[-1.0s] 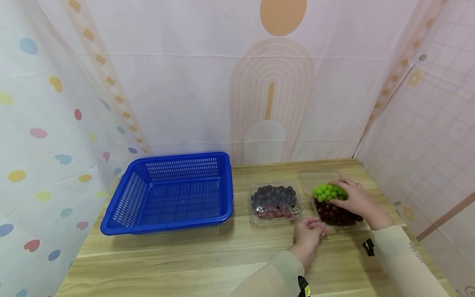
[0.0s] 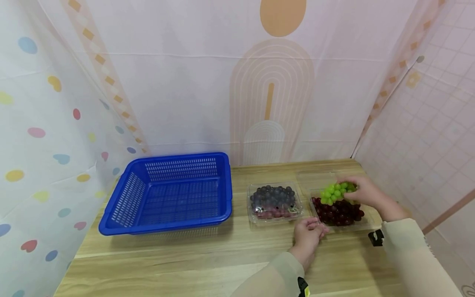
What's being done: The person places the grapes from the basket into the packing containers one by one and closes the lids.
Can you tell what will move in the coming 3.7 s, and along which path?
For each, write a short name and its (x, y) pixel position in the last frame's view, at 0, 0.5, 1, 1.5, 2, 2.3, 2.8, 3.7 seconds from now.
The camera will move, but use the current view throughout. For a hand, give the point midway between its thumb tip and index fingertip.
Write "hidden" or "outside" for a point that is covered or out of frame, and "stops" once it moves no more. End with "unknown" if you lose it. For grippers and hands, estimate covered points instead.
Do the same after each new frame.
bunch of green grapes: (336, 192) (328, 195) stops
right hand: (326, 188) (319, 192) (319, 194) (319, 194) (323, 193) (328, 195) stops

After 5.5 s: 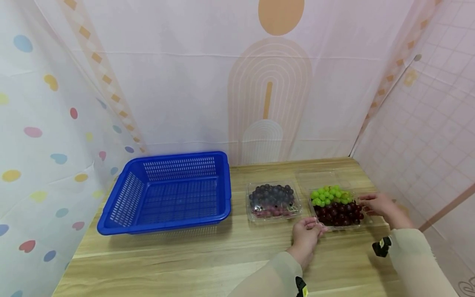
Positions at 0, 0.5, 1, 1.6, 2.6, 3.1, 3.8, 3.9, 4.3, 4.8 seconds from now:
right hand: (348, 198) (343, 184) (340, 167) (357, 178) (356, 212) (354, 217) stops

